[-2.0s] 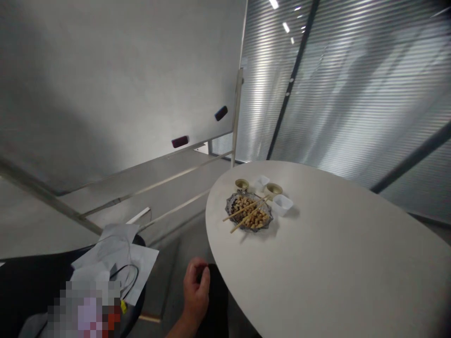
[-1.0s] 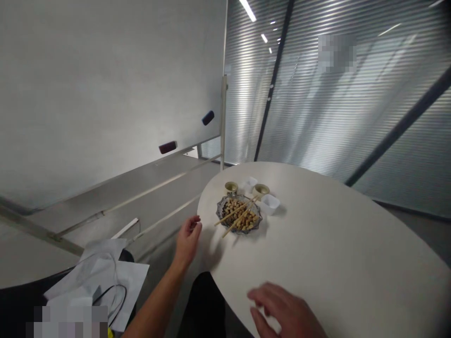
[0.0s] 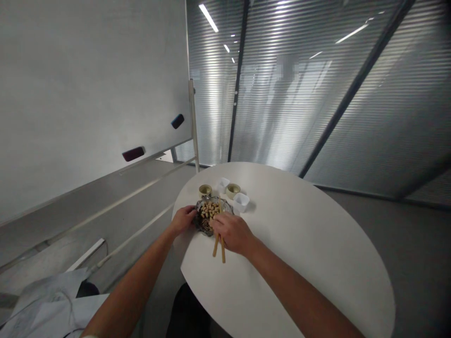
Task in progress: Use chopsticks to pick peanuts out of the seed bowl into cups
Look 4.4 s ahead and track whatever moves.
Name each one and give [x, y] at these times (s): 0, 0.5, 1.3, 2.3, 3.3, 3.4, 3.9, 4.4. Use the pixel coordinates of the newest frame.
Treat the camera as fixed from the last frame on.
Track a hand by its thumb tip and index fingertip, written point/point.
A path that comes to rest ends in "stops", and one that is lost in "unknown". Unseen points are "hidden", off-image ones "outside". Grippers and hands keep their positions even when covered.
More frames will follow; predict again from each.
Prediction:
glass bowl of peanuts and seeds: [213, 215] [234, 231] [258, 242] stops
pair of wooden chopsticks: [220, 235] [292, 257] [328, 252] [333, 261] [335, 259] [336, 259] [340, 262] [354, 272]
white plastic cup: [241, 202] [241, 202] [241, 202] [272, 200] stops
plain green ceramic cup: [233, 192] [233, 192] [233, 192] [233, 192] [255, 195] stops
white plastic cup: [223, 185] [223, 185] [223, 185] [223, 185] [223, 185] [223, 185] [224, 184] [293, 194]
left hand: [198, 211]/[201, 210] [215, 227]/[216, 223] [230, 217]/[228, 212] [271, 209]/[272, 195] [256, 205]/[256, 192] [258, 203]/[257, 188] [222, 194]/[229, 182] [299, 206]/[293, 189]
right hand: [214, 229]/[211, 226] [285, 258]/[275, 243] [333, 245]/[323, 243] [327, 253]/[318, 249] [337, 254]/[330, 251] [337, 254]/[330, 252] [339, 254]/[333, 251] [350, 264]/[341, 261]

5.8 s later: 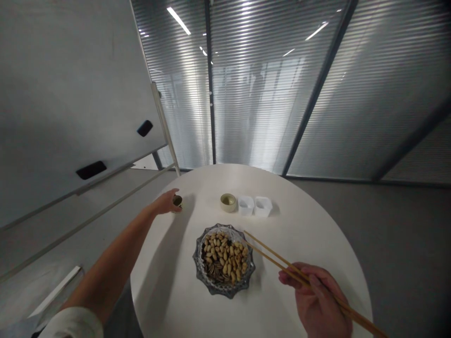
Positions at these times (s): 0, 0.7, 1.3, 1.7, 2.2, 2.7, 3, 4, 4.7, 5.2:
pair of wooden chopsticks: [310, 283] [310, 284] [302, 279] [289, 272] [292, 264] [287, 262] [285, 258] [245, 202] [269, 215] [302, 263]
green ceramic cup with black markings: [176, 202] [213, 205] stops
left hand: [182, 210]/[180, 190] [219, 214]/[213, 191] [194, 226]/[194, 227] [193, 245]/[194, 248] [194, 249]/[195, 253] [198, 242]/[199, 247] stops
right hand: [310, 276]/[304, 271] [308, 274]/[301, 269] [301, 270]/[294, 266] [283, 260]/[280, 259] [286, 251]/[283, 256] [279, 249]/[278, 258] [278, 244]/[277, 258] [243, 191]/[242, 200] [257, 204]/[256, 212] [285, 248]/[287, 264]

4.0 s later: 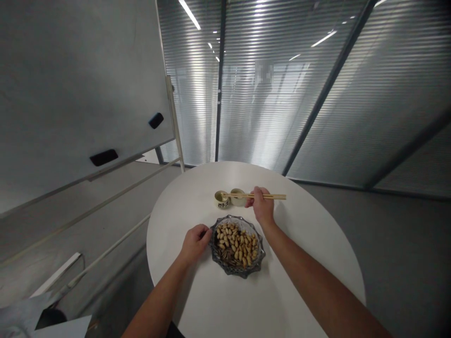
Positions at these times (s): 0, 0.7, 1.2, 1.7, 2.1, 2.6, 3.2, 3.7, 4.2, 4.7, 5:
pair of wooden chopsticks: [255, 196] [281, 207] [312, 248] [308, 257] [305, 257] [301, 254] [281, 211] [249, 196] [260, 199] [302, 245] [294, 247]
right hand: [255, 186]/[252, 194] [271, 196]/[268, 205] [297, 235]/[296, 250] [288, 246]/[294, 260] [288, 251]/[289, 260] [287, 241]/[289, 258] [279, 199]/[273, 207] [245, 188]/[244, 197] [254, 193]/[254, 199] [288, 237]/[289, 245] [280, 241]/[282, 248]

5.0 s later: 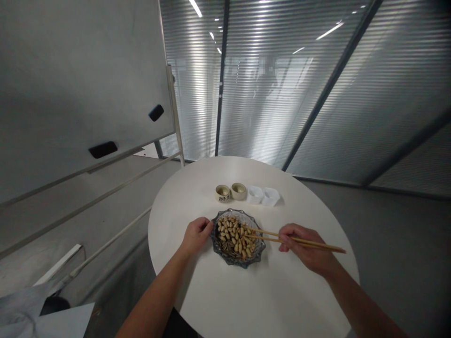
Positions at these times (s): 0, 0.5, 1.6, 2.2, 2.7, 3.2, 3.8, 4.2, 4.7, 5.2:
pair of wooden chopsticks: [294, 240] [287, 243] [295, 235] [254, 191] [268, 202] [295, 238] [282, 244] [283, 244] [293, 227] [253, 191]
right hand: [280, 234]/[282, 241] [276, 234]/[279, 246] [288, 222]/[281, 231] [252, 181]/[248, 189] [262, 192]/[258, 199] [282, 225]/[279, 238] [268, 231]/[272, 244] [268, 230]/[273, 243] [288, 210]/[280, 220] [252, 181]/[250, 189]

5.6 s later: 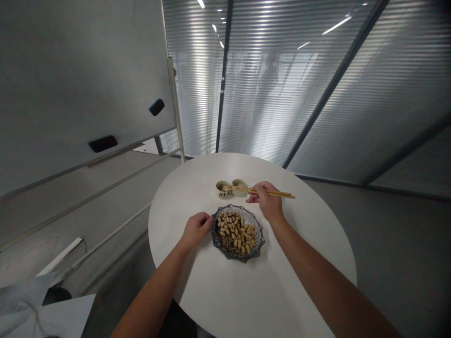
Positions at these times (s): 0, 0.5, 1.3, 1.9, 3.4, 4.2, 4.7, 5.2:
pair of wooden chopsticks: [262, 192] [299, 239] [289, 238] [265, 192] [290, 245] [287, 235] [290, 210] [247, 185]
right hand: [255, 185]/[254, 190] [282, 225]/[279, 232] [281, 224]/[276, 233] [266, 182]/[259, 190] [283, 233]/[279, 239] [289, 221]/[281, 231] [291, 196]/[281, 206] [240, 178]/[242, 187]

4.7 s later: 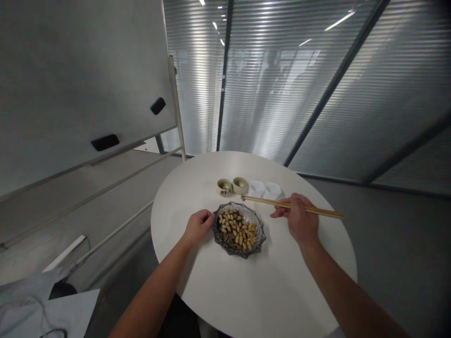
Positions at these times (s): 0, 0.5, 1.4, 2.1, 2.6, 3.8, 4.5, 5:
pair of wooden chopsticks: [291, 207] [248, 182] [290, 238] [284, 231] [273, 196] [300, 241] [299, 242] [262, 189]
right hand: [292, 192]/[282, 202] [242, 175]/[244, 185] [283, 224]/[278, 233] [282, 216]/[275, 228] [276, 183]/[267, 192] [283, 228]/[283, 238] [285, 229]/[283, 241] [259, 179]/[255, 187]

